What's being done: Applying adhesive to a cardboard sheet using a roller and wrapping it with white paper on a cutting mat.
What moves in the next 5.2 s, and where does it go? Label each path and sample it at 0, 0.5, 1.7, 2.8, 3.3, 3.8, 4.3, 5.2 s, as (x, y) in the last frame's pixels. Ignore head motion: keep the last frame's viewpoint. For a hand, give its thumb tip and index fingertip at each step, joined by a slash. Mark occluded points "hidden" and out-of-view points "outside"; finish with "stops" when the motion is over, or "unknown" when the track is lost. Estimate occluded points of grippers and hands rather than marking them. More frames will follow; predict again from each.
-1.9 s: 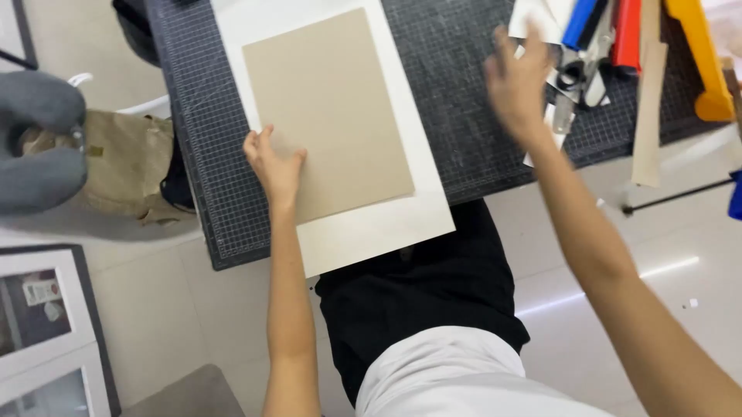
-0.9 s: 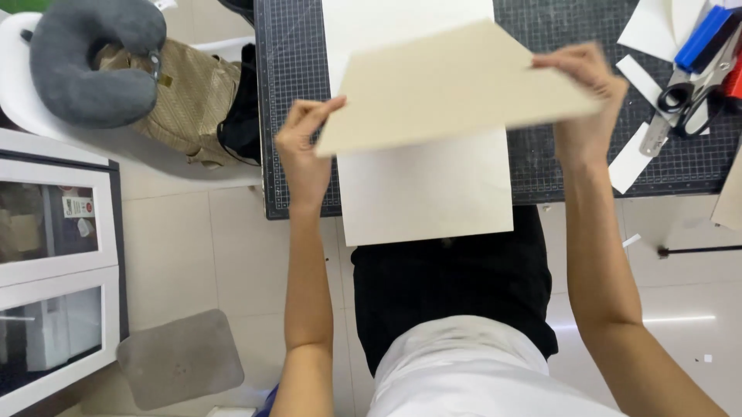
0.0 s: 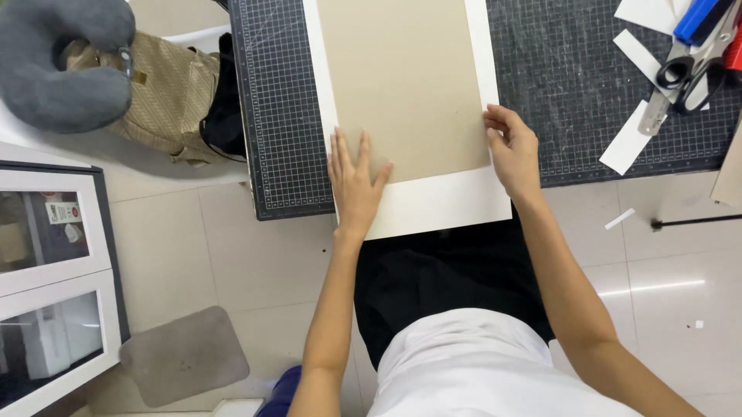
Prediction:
long cardboard strip: hidden hidden outside outside outside outside (420, 103) (420, 126)
long cardboard strip: hidden hidden outside outside outside outside (422, 105) (428, 128)
pair of short cardboard strips: hidden hidden outside (651, 106) (642, 108) (625, 61) (581, 74) (581, 74)
left hand: (391, 162)/(365, 132) (393, 164)/(374, 137) (384, 156)/(376, 133) (601, 140)/(606, 80) (599, 135)/(596, 131) (664, 73)/(631, 32) (432, 123)/(428, 100) (434, 153)/(423, 136)
right hand: (491, 133)/(490, 106) (492, 130)/(487, 112) (725, 158)/(732, 155) (675, 99)/(679, 13) unknown

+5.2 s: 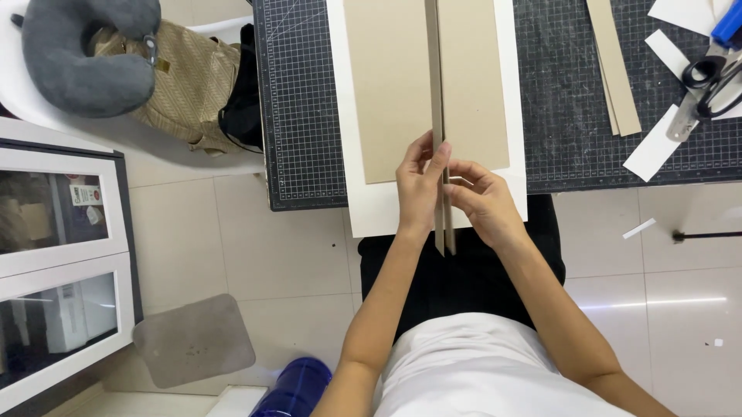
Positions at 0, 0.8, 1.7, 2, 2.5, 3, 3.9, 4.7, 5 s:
long cardboard strip: (436, 116) (339, 74) (345, 82) (343, 82) (342, 79) (347, 96) (348, 108) (345, 101) (345, 101)
long cardboard strip: (444, 118) (511, 69) (512, 73) (515, 74) (508, 73) (515, 100) (515, 94) stops
left hand: (449, 145)/(438, 128) (340, 101)/(324, 75) (340, 97)/(329, 69) (344, 98)/(331, 67) (343, 97)/(332, 67) (349, 101)/(327, 73) (373, 171)/(365, 144) stops
right hand: (441, 189)/(442, 164) (515, 101)/(521, 74) (513, 100)/(518, 73) (517, 97)/(523, 70) (513, 93)/(519, 66) (521, 97)/(528, 67) (494, 136)/(502, 125) (496, 140)/(501, 133) (497, 141)/(501, 134)

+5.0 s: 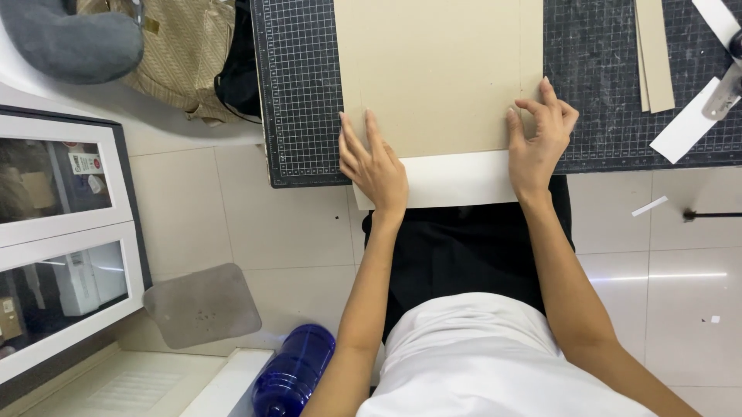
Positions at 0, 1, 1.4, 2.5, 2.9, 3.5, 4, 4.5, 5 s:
left hand: (376, 141)/(368, 113) (385, 135)/(373, 115) (365, 178)/(331, 157) (365, 204)/(347, 194) (357, 152)/(334, 133) (364, 91)/(344, 63) (371, 91)/(355, 56) (368, 91)/(355, 54) (331, 99)/(311, 71)
right hand: (512, 111)/(517, 104) (514, 111)/(523, 105) (539, 138)/(552, 130) (537, 188)/(555, 164) (547, 113)/(554, 92) (520, 86)/(534, 40) (524, 81)/(529, 40) (525, 82)/(528, 46) (545, 65)/(569, 20)

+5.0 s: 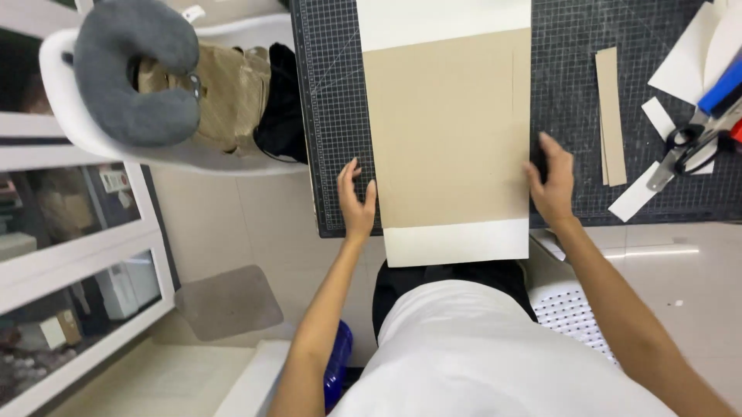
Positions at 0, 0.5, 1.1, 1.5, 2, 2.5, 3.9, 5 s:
large tan cardboard sheet: (449, 130) (449, 130) (448, 167) (450, 173) (450, 167) (446, 156) (447, 174) (447, 174)
large white paper sheet: (456, 243) (454, 237) (450, 261) (445, 240) stops
long cardboard strip: (380, 139) (380, 139) (380, 139) (379, 169) (379, 163) (384, 151) (356, 138) (358, 141)
long cardboard strip: (522, 124) (522, 124) (522, 124) (517, 151) (517, 141) (509, 132) (499, 108) (498, 119)
left hand: (372, 186)/(355, 166) (397, 239)/(393, 235) (397, 270)/(387, 262) (391, 243)/(378, 216) (392, 216)/(379, 200) (397, 181)/(377, 167) (368, 155)/(352, 146) (360, 163)/(343, 136)
right hand: (529, 165)/(546, 138) (524, 219)/(545, 216) (517, 259)/(542, 246) (523, 221)/(536, 198) (527, 196)/(539, 181) (508, 163)/(526, 151) (497, 126)/(496, 128) (499, 134)/(511, 111)

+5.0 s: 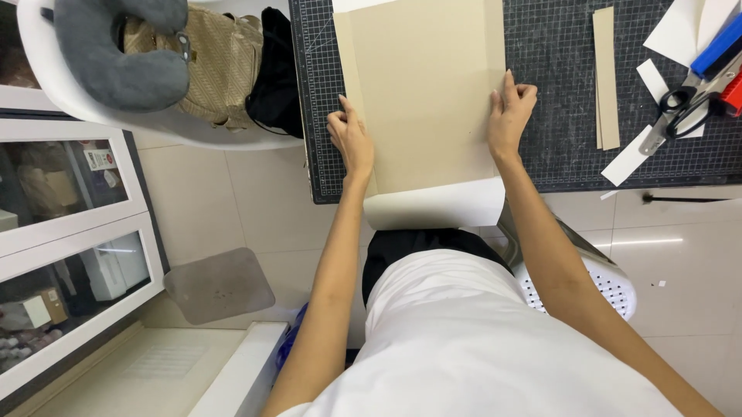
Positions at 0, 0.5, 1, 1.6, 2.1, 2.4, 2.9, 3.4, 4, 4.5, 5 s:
large white paper sheet: (434, 206) (434, 206) (436, 206) (449, 214) stops
long cardboard strip: (355, 104) (361, 115) (361, 115) (373, 129) (371, 113) (371, 113) (371, 114) (372, 114) (372, 116) (372, 116) (372, 107)
long cardboard strip: (496, 81) (501, 105) (501, 105) (513, 119) (513, 102) (513, 102) (510, 102) (510, 102) (509, 107) (515, 96) (515, 96)
left hand: (356, 125)/(340, 94) (377, 165)/(343, 141) (382, 209)/(376, 205) (402, 210)/(390, 186) (401, 204)/(389, 180) (400, 204)/(388, 178) (400, 204)/(385, 177) (395, 202)/(383, 176) (395, 201)/(383, 176) (393, 199)/(383, 177) (389, 198)/(380, 174)
right hand: (497, 93)/(510, 66) (513, 122)/(525, 106) (493, 204)/(499, 205) (497, 194)/(524, 168) (493, 193)/(524, 164) (494, 193)/(523, 162) (496, 191)/(521, 160) (500, 186)/(522, 160) (503, 183)/(520, 161) (433, 113)/(436, 95) (369, 25)/(364, 15)

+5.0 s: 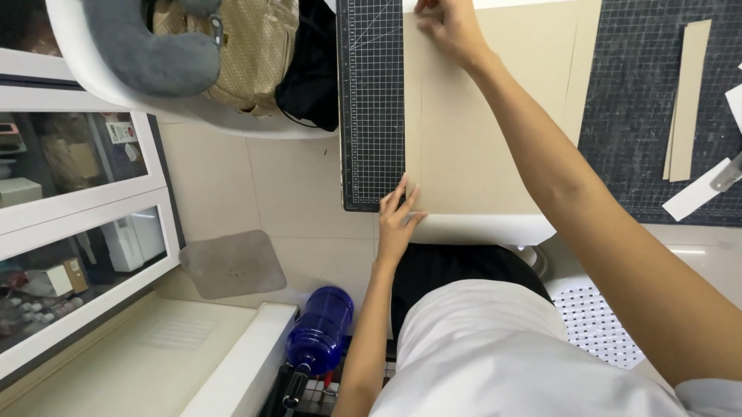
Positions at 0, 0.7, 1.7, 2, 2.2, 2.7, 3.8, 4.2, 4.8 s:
long cardboard strip: (413, 111) (412, 114) (399, 124) stops
long cardboard strip: (575, 102) (575, 102) (575, 119) (574, 125) (579, 136) (585, 171) (612, 221) stops
left hand: (424, 212)/(418, 187) (425, 210)/(418, 190) (428, 212)/(425, 193) (428, 215)/(424, 195) (432, 214)/(428, 193) (435, 217)/(431, 197) (434, 218)/(415, 192) (438, 226)/(402, 201) (414, 222)/(414, 224)

